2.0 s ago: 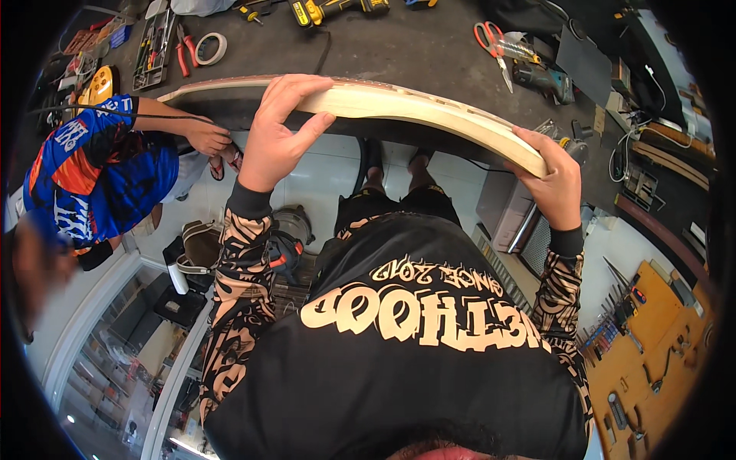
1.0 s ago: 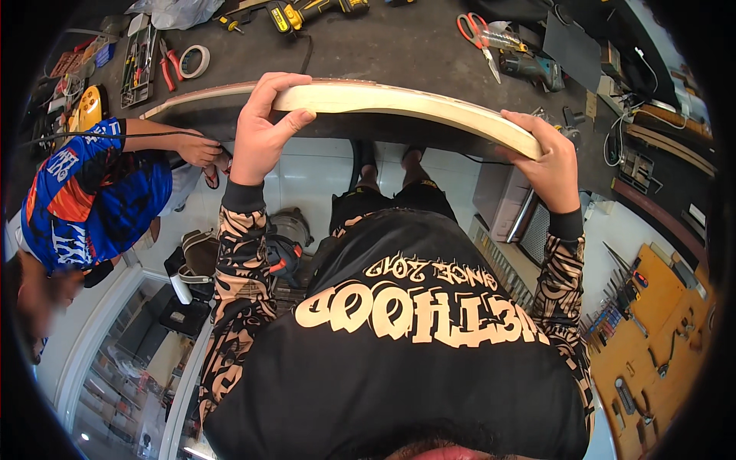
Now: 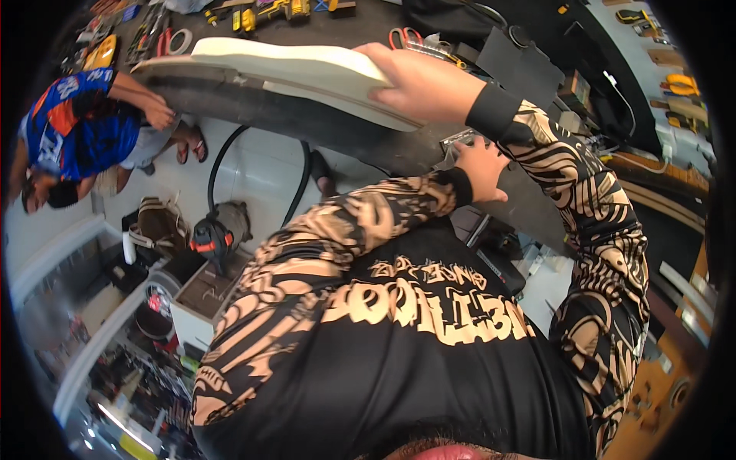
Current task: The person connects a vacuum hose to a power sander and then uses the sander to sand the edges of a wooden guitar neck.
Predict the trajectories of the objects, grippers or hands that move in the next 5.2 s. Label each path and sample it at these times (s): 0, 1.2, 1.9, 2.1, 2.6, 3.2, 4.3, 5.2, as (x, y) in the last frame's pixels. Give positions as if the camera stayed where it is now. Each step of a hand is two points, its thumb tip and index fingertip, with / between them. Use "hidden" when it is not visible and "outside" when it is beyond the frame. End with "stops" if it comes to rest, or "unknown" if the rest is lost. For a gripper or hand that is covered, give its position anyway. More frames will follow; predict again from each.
unfinished wooden guitar (neck and body): (270, 63) (253, 66) (247, 70) (249, 70) (261, 74) (273, 73) (278, 70) (281, 82)
black and yellow power sander: (462, 147) (173, 226) (150, 122) (118, 117) (161, 59) (176, 56) (180, 48) (181, 67)
left hand: (500, 197)/(492, 164) (147, 250)/(155, 225) (117, 127)/(110, 119) (100, 147)/(85, 124) (158, 75)/(141, 30) (169, 64)/(156, 26) (164, 72)/(176, 24) (161, 87)/(171, 43)
right hand: (373, 92)/(356, 56) (359, 88)/(364, 59) (360, 124)/(352, 83) (366, 127)/(358, 88) (366, 126)/(358, 81) (371, 126)/(360, 81) (370, 94)/(387, 74) (367, 109)/(391, 95)

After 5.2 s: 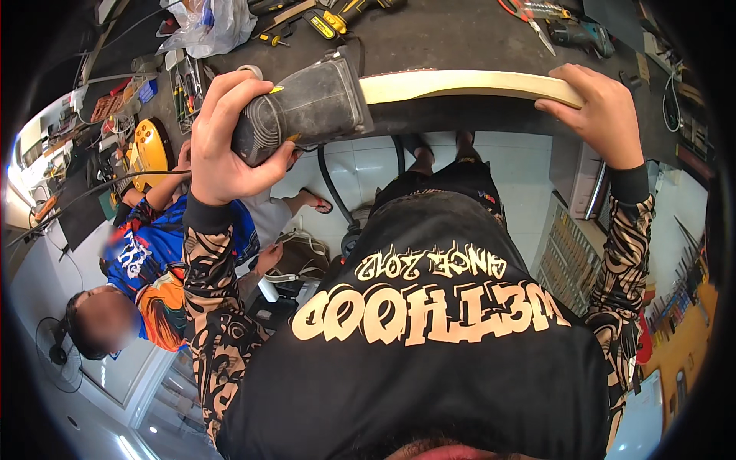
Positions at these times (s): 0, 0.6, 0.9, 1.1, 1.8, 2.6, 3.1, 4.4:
unfinished wooden guitar (neck and body): (425, 84) (428, 85) (406, 87) (401, 83) (448, 86) (456, 85) hidden (473, 85)
black and yellow power sander: (304, 107) (304, 108) (265, 118) (272, 112) (327, 93) (338, 95) (339, 94) (383, 100)
left hand: (280, 141)/(270, 81) (278, 143)/(259, 85) (249, 147)/(220, 107) (254, 145)/(223, 101) (297, 133)/(269, 71) (305, 134)/(280, 71) (307, 133)/(280, 69) (350, 137)/(380, 65)
right hand: (544, 100)/(559, 80) (545, 103)/(560, 82) (546, 104)/(556, 78) (546, 89)/(562, 79) (588, 83)/(600, 90) (590, 80)/(606, 96) unknown

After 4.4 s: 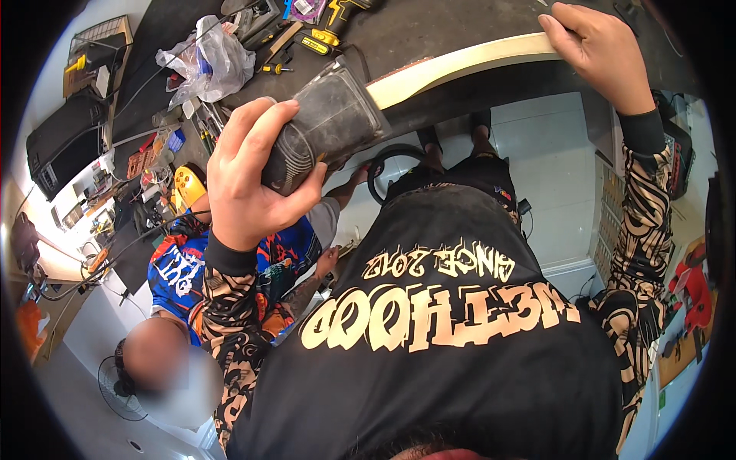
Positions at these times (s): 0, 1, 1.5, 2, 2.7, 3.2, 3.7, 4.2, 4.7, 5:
unfinished wooden guitar (neck and body): (428, 71) (446, 66) (448, 67) (451, 66) (444, 68) (445, 65) (415, 77) (412, 78) (436, 69) (419, 75)
black and yellow power sander: (324, 124) (351, 95) (360, 93) (364, 94) (355, 100) (351, 96) (315, 118) (311, 123) (340, 108) (318, 118)
left hand: (314, 162)/(302, 100) (329, 131)/(340, 50) (336, 128)/(360, 47) (343, 130)/(372, 46) (340, 139)/(359, 59) (330, 133)/(343, 51) (297, 158)/(287, 91) (293, 165)/(278, 103) (324, 151)/(334, 70) (296, 159)/(283, 95)
right hand: (554, 23)/(584, 42) (531, 19)/(567, 38) (527, 24)/(562, 41) (524, 24)/(560, 43) (522, 24)/(559, 43) (519, 20)/(558, 39) (524, 21)/(558, 39) (528, 20)/(560, 36) stops

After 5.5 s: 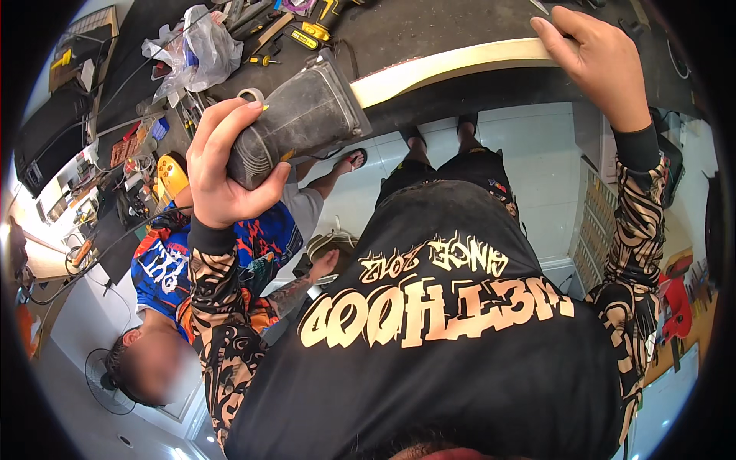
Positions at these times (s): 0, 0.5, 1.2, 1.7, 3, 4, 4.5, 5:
unfinished wooden guitar (neck and body): (411, 72) (439, 65) (480, 63) (480, 60) (486, 67) (498, 67) (502, 67) (507, 67)
black and yellow power sander: (299, 118) (335, 104) (396, 75) (410, 78) (423, 80) (450, 68) (453, 66) (461, 65)
left hand: (278, 163)/(254, 101) (313, 152)/(321, 66) (368, 110)/(404, 22) (386, 115)/(427, 25) (400, 110)/(443, 30) (424, 94)/(465, 20) (425, 92)/(461, 11) (432, 92)/(470, 10)
right hand: (542, 26)/(569, 38) (533, 28)/(570, 47) (527, 32)/(558, 48) (524, 33)/(554, 44) (521, 40)/(547, 52) (522, 39)/(544, 51) (527, 39)/(550, 51) (530, 37)/(551, 51)

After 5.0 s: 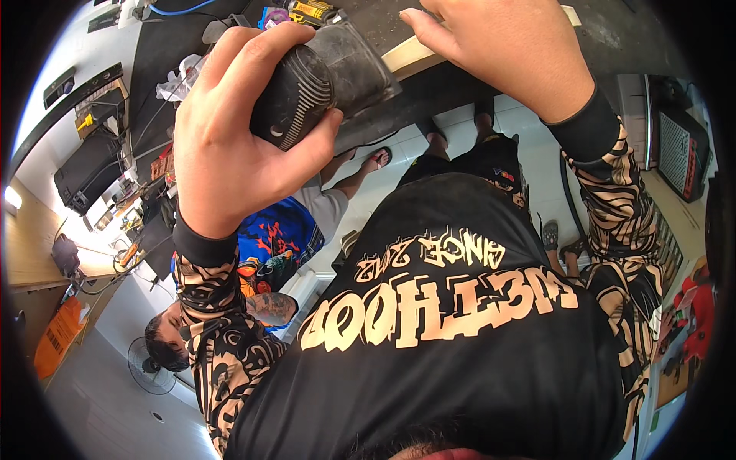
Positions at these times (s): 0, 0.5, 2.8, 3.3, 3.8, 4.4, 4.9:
unfinished wooden guitar (neck and body): (412, 54) (409, 56) (417, 49) (401, 58) (391, 62) (388, 62) (383, 61)
black and yellow power sander: (324, 82) (322, 84) (326, 76) (317, 86) (300, 96) (294, 103) (293, 106)
left hand: (312, 111)/(309, 33) (313, 111)/(311, 37) (324, 99)/(322, 16) (319, 108)/(312, 39) (306, 113)/(297, 49) (295, 118)/(282, 55) (298, 123)/(288, 61)

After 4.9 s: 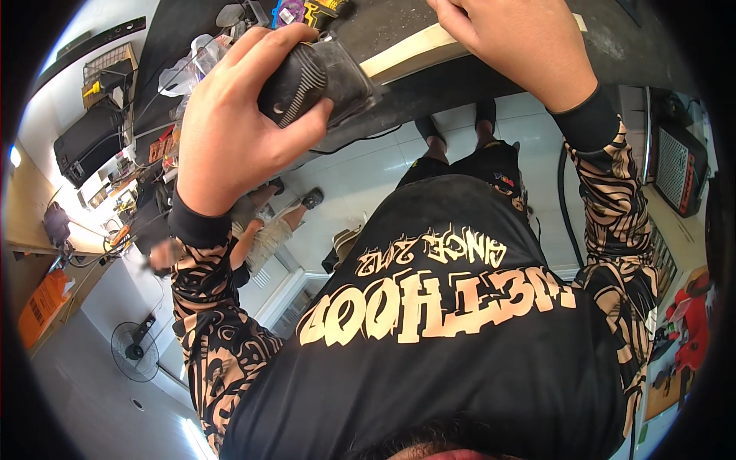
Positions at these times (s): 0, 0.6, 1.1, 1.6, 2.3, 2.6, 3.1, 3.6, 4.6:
unfinished wooden guitar (neck and body): (408, 51) (389, 51) (375, 57) (381, 59) (396, 53) (395, 55) (424, 41) (452, 27) (457, 26)
black and yellow power sander: (316, 80) (295, 96) (274, 109) (286, 109) (292, 102) (289, 106) (328, 83) (365, 49) (359, 50)
left hand: (319, 99)/(317, 35) (290, 116)/(290, 52) (270, 136)/(259, 79) (273, 139)/(251, 94) (277, 139)/(257, 88) (277, 143)/(254, 97) (315, 112)/(320, 44) (355, 74)/outside (350, 78)/(363, 6)
right hand: (449, 1)/(482, 14) outside/(481, 3) outside outside outside outside outside/(532, 1) outside (529, 37)/(531, 0)

